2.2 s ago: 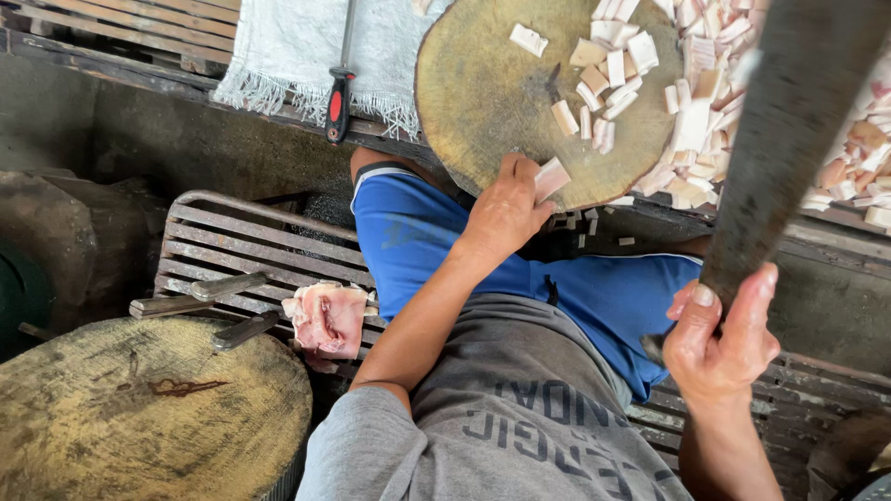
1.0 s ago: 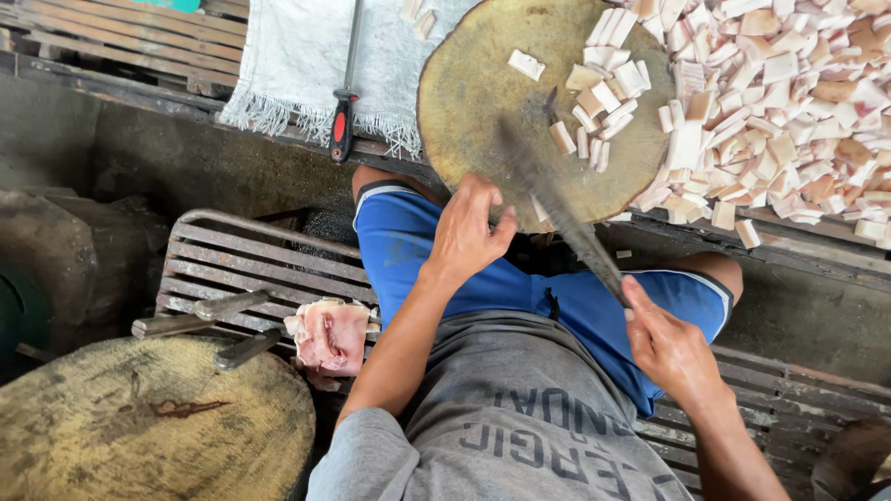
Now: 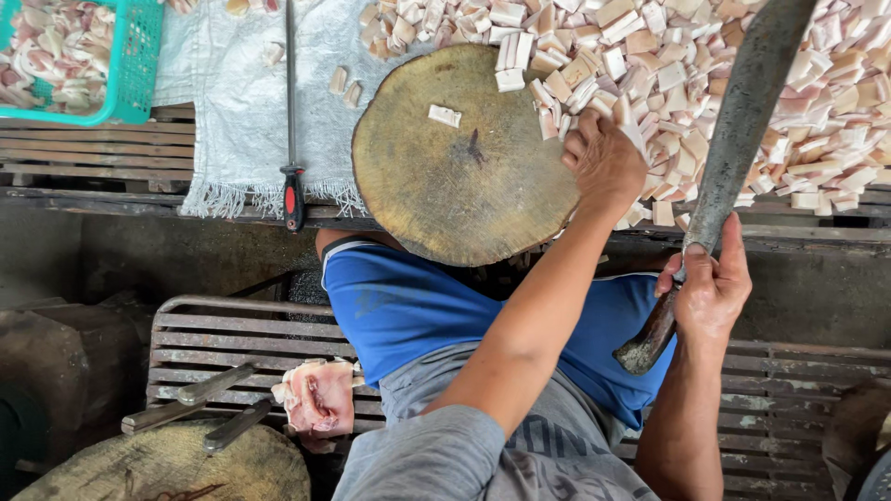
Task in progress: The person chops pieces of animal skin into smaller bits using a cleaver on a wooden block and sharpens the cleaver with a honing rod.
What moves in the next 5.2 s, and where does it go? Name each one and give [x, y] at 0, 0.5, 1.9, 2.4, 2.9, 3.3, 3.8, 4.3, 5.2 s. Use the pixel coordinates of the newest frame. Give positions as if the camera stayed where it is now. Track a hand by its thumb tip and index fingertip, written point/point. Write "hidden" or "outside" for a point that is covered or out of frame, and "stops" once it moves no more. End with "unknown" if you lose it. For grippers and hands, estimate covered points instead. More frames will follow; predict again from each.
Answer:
long steel cleaver: [727, 174] [683, 182] [511, 204] [506, 211] [500, 216] [553, 188] [569, 179] [518, 198] [547, 156]
long strip of pale skin: [633, 139] [549, 181] [469, 224] [471, 229] [475, 227] [475, 215] [470, 217] [480, 210] hidden
left hand: [637, 152]/[600, 120] [542, 185]/[541, 167] [450, 228]/[450, 216] [456, 228]/[451, 224] [457, 220]/[457, 220] [457, 215]/[458, 217] [451, 216]/[450, 214] [453, 230]/[443, 221] [478, 250]/[473, 234]
right hand: [694, 246]/[730, 208] [667, 277]/[698, 227] [571, 290]/[560, 250] [567, 298]/[556, 254] [563, 297]/[550, 255] [579, 290]/[579, 258] [574, 299]/[574, 273] [585, 305]/[583, 261] [568, 214]/[574, 167]

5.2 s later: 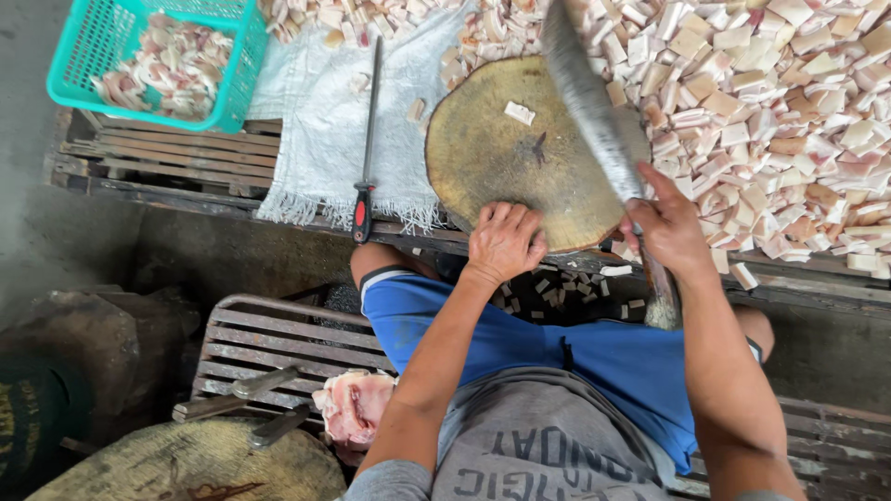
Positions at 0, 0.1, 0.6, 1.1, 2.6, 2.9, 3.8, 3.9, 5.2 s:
long steel cleaver: [613, 153] [591, 169] [576, 175] [553, 88] stops
left hand: [540, 234]/[536, 218] [543, 237]/[541, 218] [636, 261]/[632, 216] outside outside outside outside outside outside
right hand: [632, 205]/[639, 163] [615, 204]/[617, 174] [626, 247]/[632, 220] outside outside outside outside outside outside

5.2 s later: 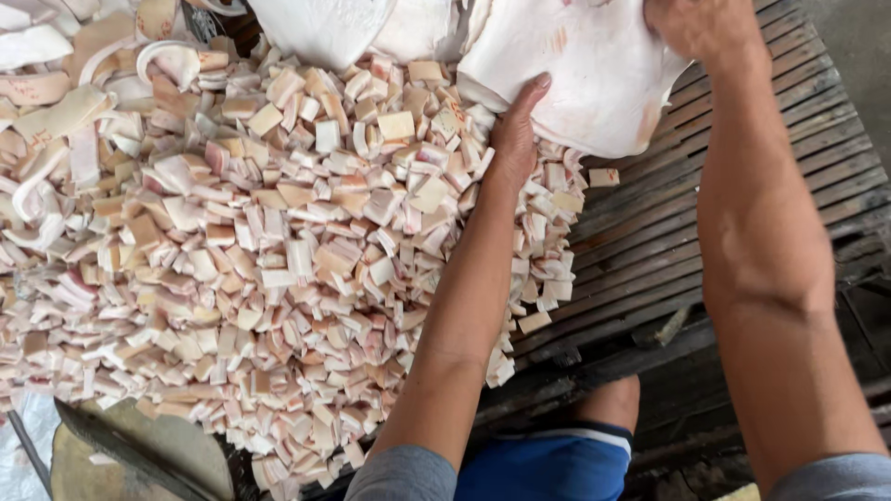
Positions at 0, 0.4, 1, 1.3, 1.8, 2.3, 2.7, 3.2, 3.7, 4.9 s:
long steel cleaver: [146, 462] [146, 462] [146, 462] [146, 462] [146, 462] [146, 462] [146, 462] [213, 434] [195, 470] [162, 482]
honing rod with red and black handle: [31, 452] [31, 452] [31, 452] [31, 452] [31, 452] [31, 452] [65, 498] outside outside [158, 472]
stack of pale skin sheets: [578, 70] [569, 151] [572, 121] [616, 197] [364, 443] outside outside outside stops
left hand: [544, 81]/[544, 73] [547, 161]/[555, 151] [544, 134]/[552, 125] [561, 212]/[574, 204] [396, 466]/[402, 436] outside outside outside outside outside
right hand: [677, 48]/[682, 54] [636, 165]/[634, 141] [616, 119]/[645, 68] [678, 223]/[684, 154] [487, 478]/[470, 388] outside outside outside outside outside

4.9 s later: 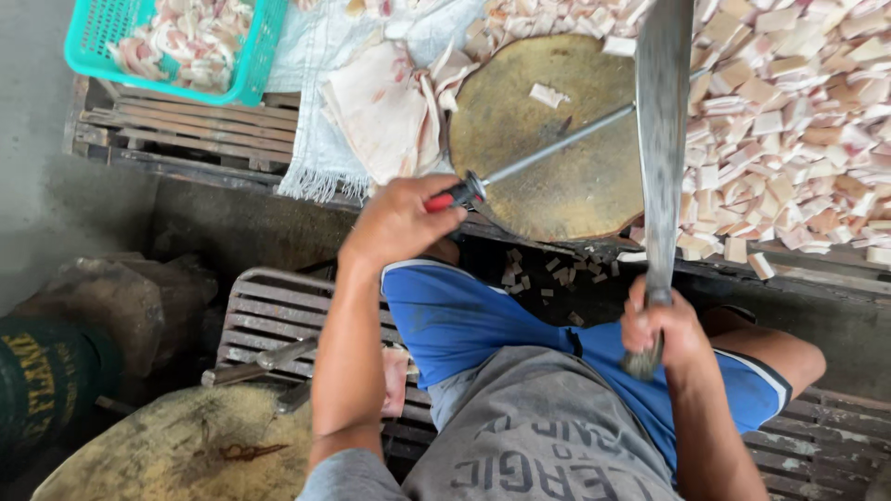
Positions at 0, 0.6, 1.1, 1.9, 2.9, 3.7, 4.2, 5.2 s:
long steel cleaver: [663, 160] [819, 269] [500, 214] [520, 235] [488, 196] [536, 216] [854, 260] [819, 255]
honing rod with red and black handle: [557, 146] [717, 256] [661, 182] [611, 163] [656, 176] [617, 150] [655, 185] [725, 206]
left hand: [460, 217]/[464, 193] [590, 311]/[597, 302] [545, 282]/[539, 281] [534, 268]/[529, 274] [533, 279]/[526, 281] [529, 255]/[525, 255] [514, 286]/[514, 280] [551, 283]/[549, 272]
right hand: [644, 316]/[640, 301] [745, 294]/[757, 279] [623, 292]/[633, 282] [592, 331]/[598, 321] [600, 293]/[608, 280] [585, 324]/[592, 317] [796, 276]/[814, 267] [808, 240]/[826, 234]

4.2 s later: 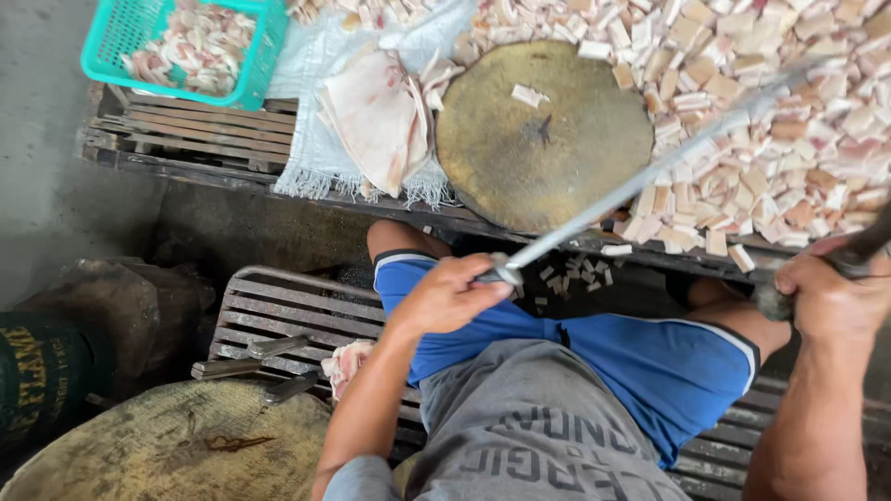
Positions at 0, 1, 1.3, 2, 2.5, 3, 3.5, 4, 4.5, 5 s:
long steel cleaver: [856, 250] [819, 247] [533, 214] [557, 193] [572, 180] [566, 179] [563, 198] [559, 214] [663, 198] [700, 202]
honing rod with red and black handle: [640, 181] [710, 200] [598, 103] [663, 184] [421, 40] [418, 70] stops
single pale skin sheet: hidden hidden hidden hidden hidden [351, 77] [350, 97] [339, 103] [420, 59] [579, 172]
left hand: [504, 289]/[504, 282] [540, 285]/[538, 273] [519, 216]/[512, 218] [528, 257]/[520, 249] [422, 121]/[412, 130] [363, 111]/[340, 120] [361, 130]/[348, 144] [339, 116]/[338, 110] [384, 33]/outside [545, 157]/[534, 134]
right hand: [797, 269]/[814, 259] [806, 231]/[824, 225] [571, 301]/[575, 294] [693, 236]/[702, 226] [569, 308]/[572, 298] [573, 264]/[573, 265] [579, 256]/[575, 267] [579, 276]/[572, 267] [651, 272]/[646, 278] [699, 287]/[707, 281]

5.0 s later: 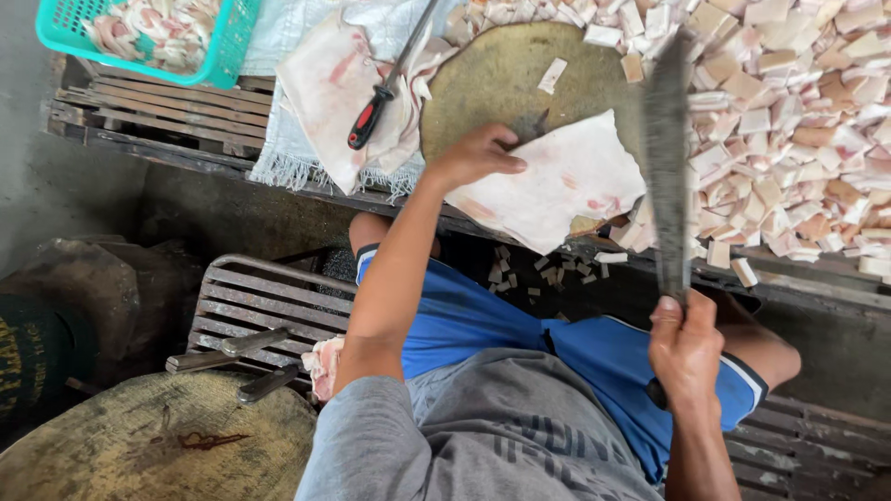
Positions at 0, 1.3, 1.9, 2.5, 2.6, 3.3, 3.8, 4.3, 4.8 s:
long steel cleaver: [671, 216] [601, 228] [573, 206] [626, 187] [585, 201] [607, 180] [605, 160] [574, 192] [561, 177]
single pale skin sheet: [554, 181] [548, 183] [523, 201] [509, 197] [512, 198] [521, 192] [521, 196] [507, 202] [525, 195]
squarish cut piece of skin: hidden hidden [583, 158] [583, 158] [592, 150] [591, 124] stops
left hand: [519, 166]/[510, 142] [495, 181]/[501, 170] [492, 187]/[496, 174] [483, 194]/[483, 187] [490, 202]/[481, 195] [504, 216]/[502, 208] [508, 223]/[507, 220] [505, 223]/[506, 208] [517, 214]/[511, 219]
right hand: [667, 301]/[676, 296] [635, 308]/[642, 267] [612, 281]/[616, 249] [645, 285]/[658, 249] [631, 290]/[634, 248] [619, 274]/[636, 232] [638, 265]/[650, 222] [612, 284]/[618, 243] [595, 283]/[598, 240]

